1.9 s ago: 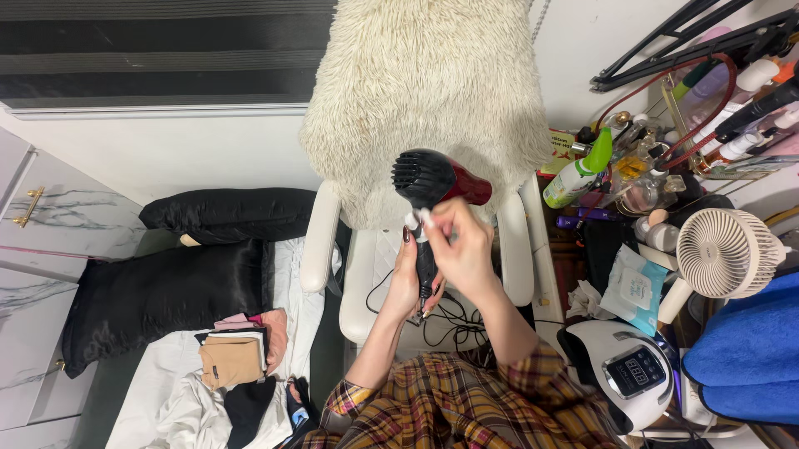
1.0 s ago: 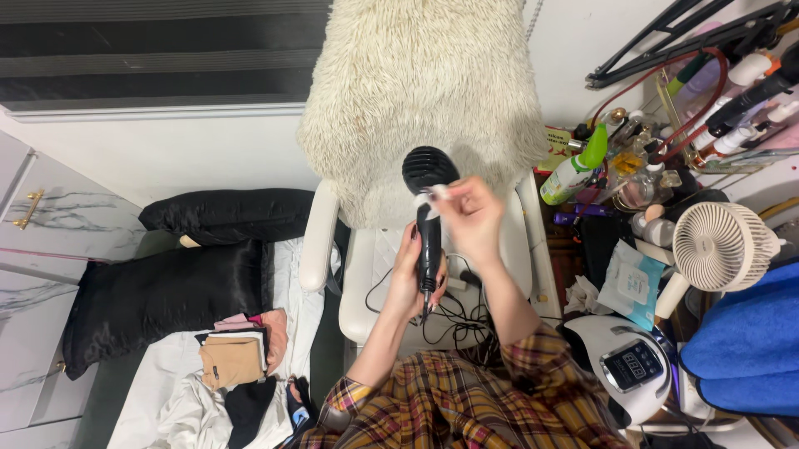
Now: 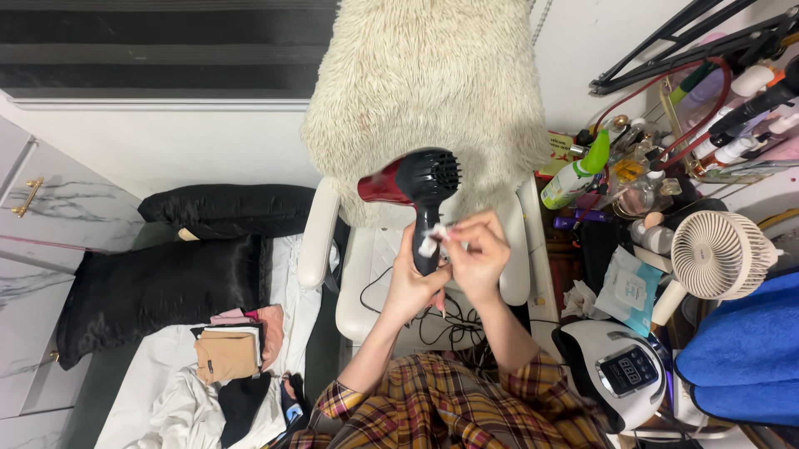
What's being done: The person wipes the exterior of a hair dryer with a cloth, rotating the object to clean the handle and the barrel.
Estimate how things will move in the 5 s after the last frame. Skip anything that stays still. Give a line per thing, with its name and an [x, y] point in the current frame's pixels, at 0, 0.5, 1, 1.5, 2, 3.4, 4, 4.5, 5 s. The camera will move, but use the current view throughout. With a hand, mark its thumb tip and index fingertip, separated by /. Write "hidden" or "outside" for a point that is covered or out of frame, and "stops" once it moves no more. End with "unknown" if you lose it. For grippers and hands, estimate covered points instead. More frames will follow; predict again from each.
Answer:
red and black hair dryer: [417, 187] [418, 196] [436, 193] [425, 180] [416, 181] [407, 179] [441, 177] [428, 172] [453, 184]
small white wipe cloth: [434, 239] [464, 223] [464, 210] [424, 261] [427, 234] [420, 255] [439, 215] [419, 272] [430, 234]
left hand: [448, 271]/[429, 215] [443, 261]/[423, 232] [409, 244]/[444, 275] [415, 245]/[434, 243] [404, 240]/[440, 252] [409, 240]/[410, 212] [423, 245]/[417, 211] [415, 241]/[406, 208] [418, 240]/[431, 219]
right hand: [449, 233]/[453, 234] [467, 218]/[481, 209] [460, 210]/[469, 202] [435, 262]/[444, 265] [440, 231]/[449, 234] [423, 268]/[431, 266] [447, 214]/[456, 214] [423, 278]/[430, 275] [445, 232]/[448, 222]

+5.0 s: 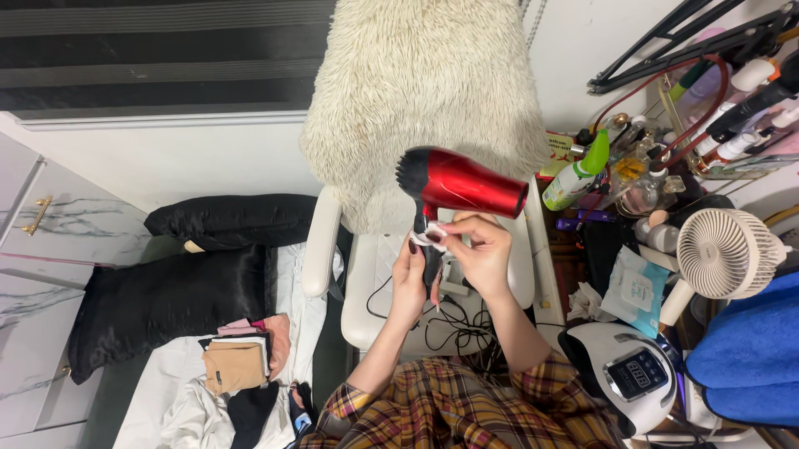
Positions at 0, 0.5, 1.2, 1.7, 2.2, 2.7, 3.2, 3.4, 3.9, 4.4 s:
red and black hair dryer: [449, 187] [451, 191] [432, 182] [448, 184] [431, 178] [427, 178] [442, 177] [446, 180] [406, 168] [416, 166]
small white wipe cloth: [428, 237] [444, 224] [421, 233] [435, 221] [428, 248] [412, 275] [412, 228] [414, 222] [415, 281] [408, 270]
left hand: [416, 244]/[429, 223] [415, 246]/[439, 246] [389, 240]/[410, 215] [402, 241]/[423, 220] [399, 239]/[411, 214] [372, 249]/[401, 214] [400, 252]/[410, 219] [397, 253]/[412, 223] [364, 237]/[399, 213] [389, 235]/[413, 230]
right hand: [443, 235]/[446, 224] [450, 226]/[458, 215] [439, 231]/[442, 225] [447, 224]/[456, 216] [432, 260]/[445, 258] [418, 284]/[427, 281] [417, 224]/[425, 224] [417, 222]/[425, 223] [431, 288]/[437, 283] [422, 273]/[431, 273]

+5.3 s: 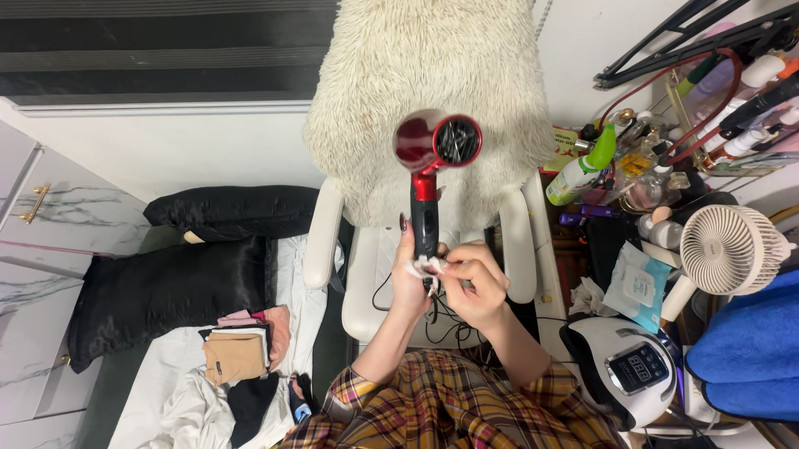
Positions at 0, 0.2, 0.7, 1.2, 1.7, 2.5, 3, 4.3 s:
red and black hair dryer: [431, 152] [425, 147] [437, 153] [396, 172] [409, 170] [416, 167] [432, 181] [398, 186]
small white wipe cloth: [426, 267] [425, 247] [419, 256] [473, 230] [418, 264] [421, 268] [452, 195] [414, 272]
left hand: [401, 224]/[428, 235] [404, 228]/[431, 239] [407, 230]/[429, 220] [406, 229]/[402, 200] [367, 246]/[403, 206] [370, 237]/[413, 207] [435, 244]/[426, 214] [368, 264]/[401, 219]
right hand: [440, 260]/[449, 265] [442, 241]/[452, 249] [430, 257]/[443, 265] [480, 234]/[493, 231] [424, 259]/[434, 264] [431, 263]/[442, 270] [459, 198]/[472, 196] [414, 275]/[423, 274]

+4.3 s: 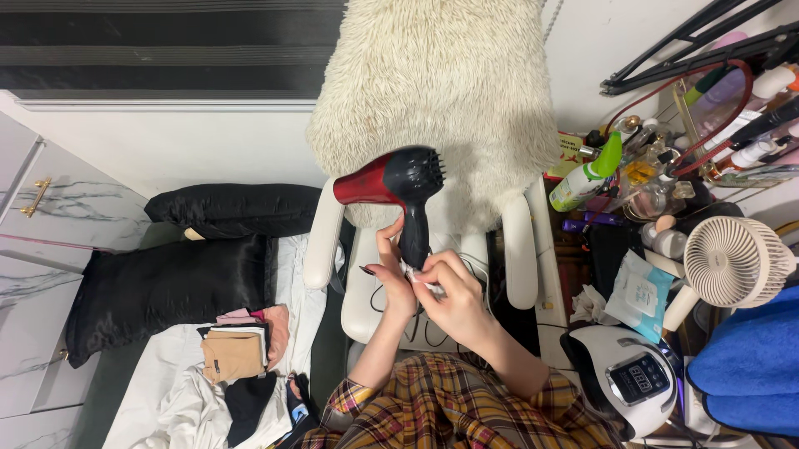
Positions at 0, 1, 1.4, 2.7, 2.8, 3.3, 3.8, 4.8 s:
red and black hair dryer: [399, 187] [452, 227] [430, 228] [423, 237] [423, 239] [417, 238] [426, 230] [427, 230]
small white wipe cloth: [416, 274] [515, 214] [513, 222] [463, 243] [469, 244] [454, 246] [444, 245] [477, 247]
left hand: [369, 266]/[402, 221] [451, 281]/[458, 249] [422, 258]/[438, 261] [420, 262]/[441, 273] [419, 266]/[443, 274] [415, 263]/[440, 276] [424, 268]/[446, 280] [397, 255]/[438, 275]
right hand: [415, 278]/[424, 277] [521, 200]/[524, 186] [525, 214]/[524, 203] [455, 231]/[467, 234] [467, 230]/[477, 237] [454, 233]/[465, 239] [443, 236]/[455, 238] [484, 239]/[500, 240]

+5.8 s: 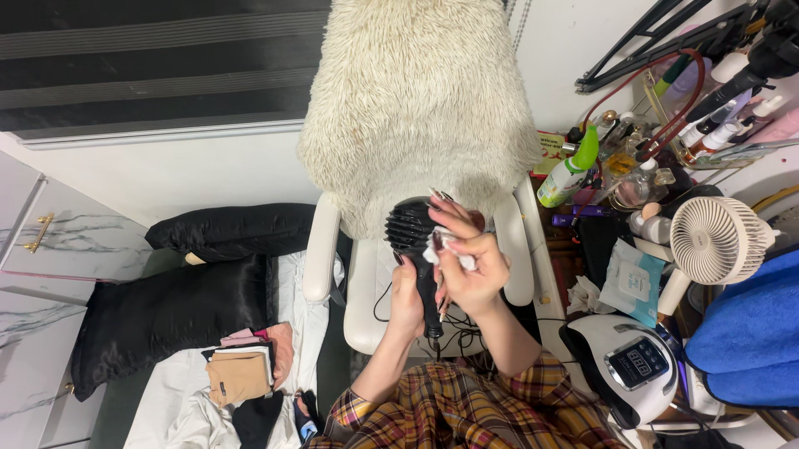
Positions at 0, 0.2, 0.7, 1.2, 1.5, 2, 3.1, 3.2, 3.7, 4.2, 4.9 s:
red and black hair dryer: [416, 234] [415, 231] [421, 231] [436, 237] [434, 234] [435, 236] [430, 231] [430, 232] [427, 239] [430, 245] [436, 245]
small white wipe cloth: [446, 252] [452, 240] [446, 250] [459, 252] [484, 244] [465, 257] [461, 252] [462, 252] [511, 240] [459, 258] [469, 263]
left hand: [399, 257]/[436, 275] [394, 249]/[432, 271] [411, 252]/[439, 281] [414, 253]/[444, 284] [394, 252]/[440, 277] [422, 265]/[437, 290] [436, 265]/[442, 281] [431, 263]/[440, 285] [395, 251]/[419, 285] [420, 270]/[437, 302] [406, 259]/[427, 295]
right hand: [444, 239]/[457, 245] [449, 228]/[461, 231] [437, 244]/[453, 246] [460, 251]/[476, 255] [483, 244]/[496, 247] [455, 255]/[473, 251] [445, 238]/[466, 249] [447, 241]/[467, 253] [506, 236]/[517, 231] [442, 251]/[460, 252] [458, 258]/[474, 254]

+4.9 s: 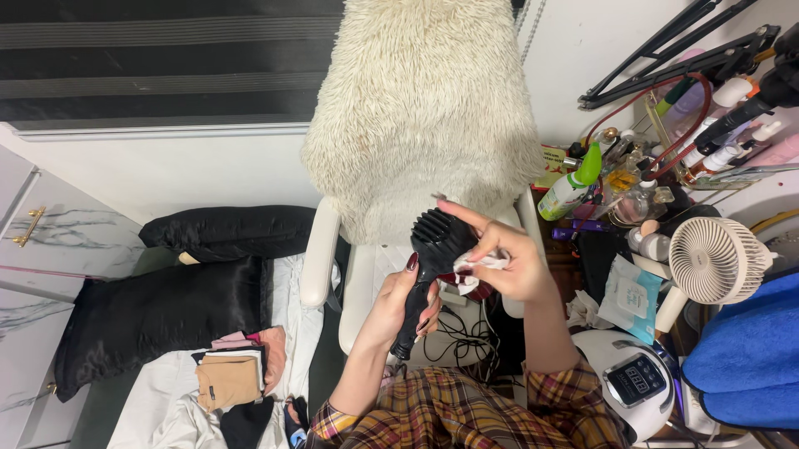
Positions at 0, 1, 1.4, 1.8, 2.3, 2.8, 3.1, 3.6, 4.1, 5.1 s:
red and black hair dryer: [439, 249] [434, 248] [429, 250] [456, 273] [428, 241] [410, 235] [410, 239] [407, 247] [408, 243] [397, 239]
small white wipe cloth: [473, 268] [468, 259] [464, 251] [525, 217] [513, 230] [515, 234] [475, 264] [486, 268] [490, 274] [492, 296]
left hand: [411, 263]/[430, 299] [405, 260]/[424, 297] [422, 270]/[436, 297] [414, 281]/[429, 315] [442, 279]/[422, 274] [428, 271]/[408, 273] [436, 282]/[415, 279] [427, 282]/[417, 266] [427, 283]/[420, 264] [422, 267]/[408, 254]
right hand: [462, 263]/[478, 259] [457, 251]/[470, 248] [447, 233]/[462, 238] [525, 197]/[526, 194] [522, 212]/[512, 207] [516, 225]/[511, 220] [463, 261]/[470, 250] [482, 269]/[488, 260] [487, 267]/[495, 262] [479, 282]/[478, 269]

